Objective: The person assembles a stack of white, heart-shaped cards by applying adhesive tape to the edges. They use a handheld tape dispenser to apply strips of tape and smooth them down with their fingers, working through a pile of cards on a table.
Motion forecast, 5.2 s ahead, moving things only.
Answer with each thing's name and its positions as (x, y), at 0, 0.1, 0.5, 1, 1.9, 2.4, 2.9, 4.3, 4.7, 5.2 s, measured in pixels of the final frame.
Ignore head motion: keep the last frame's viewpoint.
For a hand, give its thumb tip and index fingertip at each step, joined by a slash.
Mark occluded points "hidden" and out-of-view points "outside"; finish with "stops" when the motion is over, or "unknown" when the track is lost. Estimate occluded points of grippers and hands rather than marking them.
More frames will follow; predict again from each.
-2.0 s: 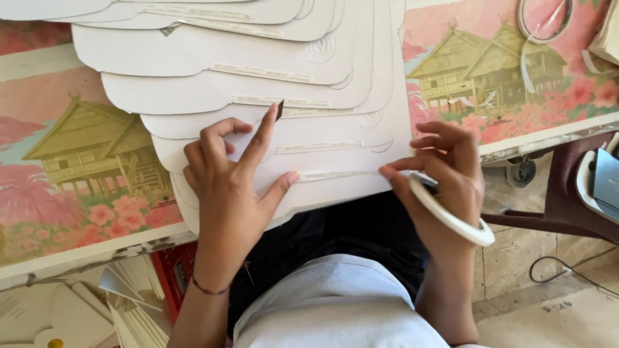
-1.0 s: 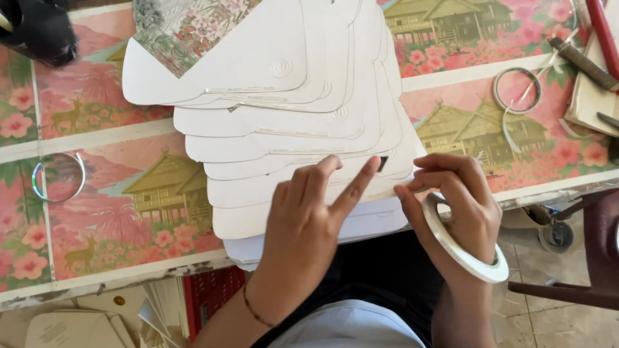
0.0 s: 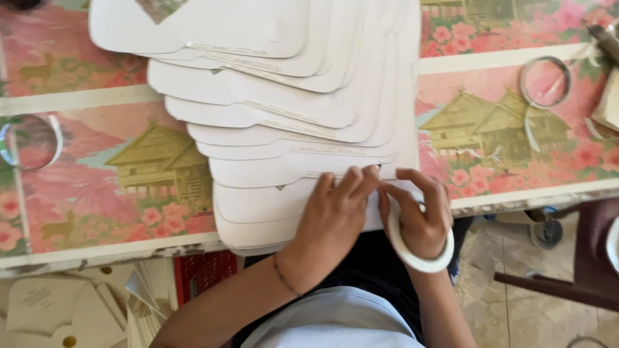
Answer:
white tape roll: (421, 237) (421, 256) hidden hidden hidden (393, 250) (382, 245) (469, 251) (469, 248) (431, 229)
small dark cutter blade: (378, 167) (380, 166) (372, 180) (362, 186) (301, 136) (298, 134) (299, 130) (389, 164) (348, 134) (365, 174)
white die-cut card: (285, 203) (285, 203) (285, 203) (285, 203) (317, 187) (296, 154) stops
white die-cut card: hidden hidden hidden hidden hidden (317, 198) (317, 198) (323, 190) (333, 176) (306, 159)
left hand: (356, 194)/(370, 186) (360, 202)/(370, 188) (354, 216)/(360, 177) (348, 217)/(348, 182) (310, 194)/(286, 137) (296, 192)/(289, 134) (310, 193)/(294, 129) (354, 204)/(384, 159) (295, 166)/(343, 127) (331, 204)/(360, 173)
right hand: (385, 187)/(384, 187) (386, 201)/(388, 199) (385, 200)/(385, 194) (393, 195)/(387, 193) (357, 199)/(362, 198) (340, 210)/(342, 206) (329, 205)/(335, 206) (407, 190)/(415, 194) (420, 179)/(420, 180) (387, 176)/(392, 177)

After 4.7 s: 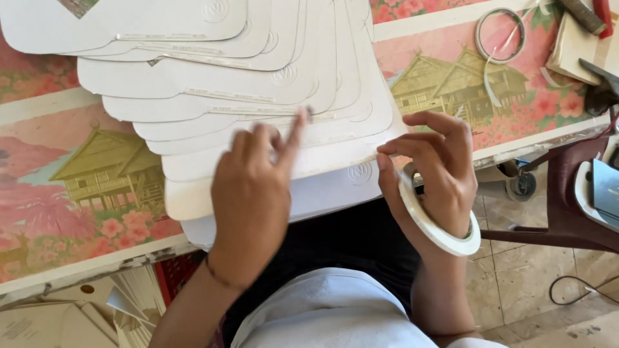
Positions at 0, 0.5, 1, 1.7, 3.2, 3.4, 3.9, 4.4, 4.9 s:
white tape roll: (438, 213) (404, 199) (393, 225) (355, 242) (431, 208) (443, 199) (437, 203) (401, 193) (382, 224)
small dark cutter blade: (309, 114) (333, 154) (339, 150) (271, 158) (328, 146) (323, 133) (301, 91) (339, 149) (297, 125)
white die-cut card: (295, 159) (266, 146) (263, 124) (263, 124) (263, 124) (263, 124) (263, 124) hidden hidden
white die-cut card: (314, 193) (314, 193) (314, 193) (314, 193) (279, 164) (278, 158) (283, 137) (267, 147) (250, 135)
left hand: (260, 155)/(301, 108) (304, 189)/(328, 154) (307, 170)/(334, 142) (289, 213)/(267, 156) (327, 192)/(324, 141) (328, 181)/(318, 130) (243, 119)/(285, 95) (308, 179)/(334, 147) (268, 168)/(288, 123)
right hand: (383, 151)/(383, 151) (355, 153)/(360, 153) (351, 189)/(355, 184) (296, 215)/(300, 212) (365, 160)/(374, 163) (365, 146)/(375, 154) (369, 142)/(379, 149) (353, 150)/(354, 152) (329, 181)/(326, 176)

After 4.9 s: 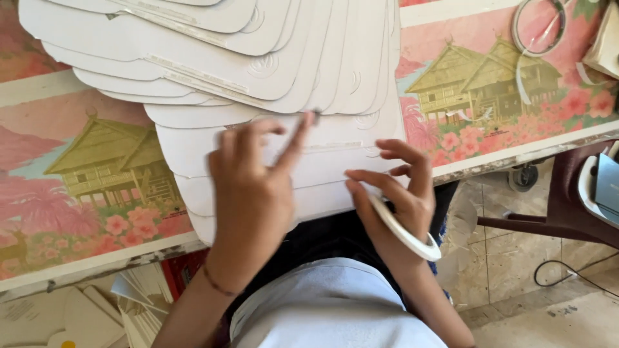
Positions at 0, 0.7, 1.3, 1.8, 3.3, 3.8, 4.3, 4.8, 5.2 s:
white tape roll: (404, 227) (417, 217) (429, 209) (429, 194) (441, 235) (453, 251) (424, 219) (410, 250) (364, 256)
small dark cutter blade: (316, 117) (272, 113) (356, 101) (340, 144) (291, 147) (390, 175) (338, 168) (342, 161) (282, 155)
white die-cut card: (305, 172) (305, 172) (276, 178) (270, 157) (287, 153) (287, 153) hidden hidden hidden
white die-cut card: hidden hidden hidden (319, 190) (305, 185) (295, 198) (285, 164) stops
left hand: (282, 161)/(308, 116) (293, 179)/(267, 114) (357, 173)/(349, 101) (307, 165)/(337, 139) (296, 208)/(286, 149) (345, 207)/(380, 168) (314, 198)/(338, 170) (304, 186)/(335, 159) (290, 209)/(277, 157)
right hand: (348, 179)/(347, 173) (350, 177)/(361, 165) (371, 165)/(385, 167) (371, 150)/(376, 150) (380, 193)/(389, 197) (391, 196)/(404, 195) (371, 174)/(374, 176) (356, 206)/(359, 198) (302, 213)/(305, 212)

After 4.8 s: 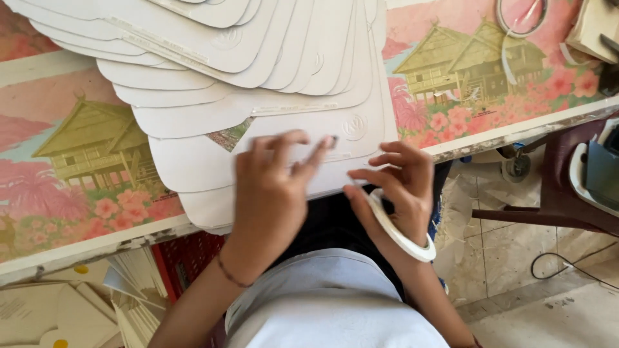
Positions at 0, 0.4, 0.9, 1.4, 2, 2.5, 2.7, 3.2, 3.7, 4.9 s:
white tape roll: (401, 225) (357, 233) (431, 209) (452, 220) (412, 202) (375, 224) (352, 224) (430, 209) (442, 218) (405, 217)
small dark cutter blade: (334, 141) (274, 135) (278, 128) (350, 135) (355, 149) (277, 118) (271, 130) (274, 123) (382, 148) (326, 134)
white die-cut card: (314, 179) (314, 179) (299, 177) (306, 178) (280, 147) (284, 145) (284, 145) (284, 145) (284, 145) hidden
white die-cut card: hidden hidden hidden hidden (286, 178) (286, 178) (286, 178) (297, 174) (274, 185) (282, 143)
left hand: (297, 167)/(326, 138) (283, 190)/(268, 135) (288, 191)/(274, 129) (314, 173)/(338, 130) (330, 175)/(352, 149) (274, 175)/(274, 119) (277, 188)/(264, 130) (287, 188)/(269, 123) (361, 190)/(370, 140) (290, 164)/(320, 131)
right hand: (348, 184)/(351, 176) (295, 193)/(298, 192) (368, 176)/(378, 177) (381, 173)/(398, 175) (368, 152)/(368, 155) (316, 191)/(317, 189) (293, 188)/(297, 189) (369, 174)/(379, 177) (382, 167)/(392, 170) (353, 178)/(356, 172)

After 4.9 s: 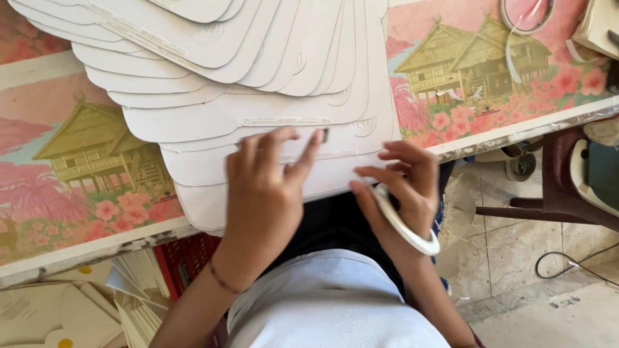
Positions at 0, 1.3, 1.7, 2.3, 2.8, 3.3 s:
white tape roll: (405, 219) (428, 205) (474, 230) (421, 195) (381, 225) (366, 223)
small dark cutter blade: (325, 135) (365, 120) (335, 109) (359, 149) (292, 115) (276, 124)
white die-cut card: (314, 179) (270, 191) (333, 161) (281, 152) (291, 150) (291, 150)
left hand: (290, 166)/(319, 132) (357, 186)/(365, 123) (259, 152)/(330, 109) (332, 180)/(354, 148) (275, 170)/(289, 118) (287, 187)/(269, 124)
right hand: (353, 180)/(356, 174) (380, 172)/(393, 174) (403, 163)/(419, 166) (374, 150)/(374, 155) (324, 189)/(325, 186) (307, 193)/(308, 176)

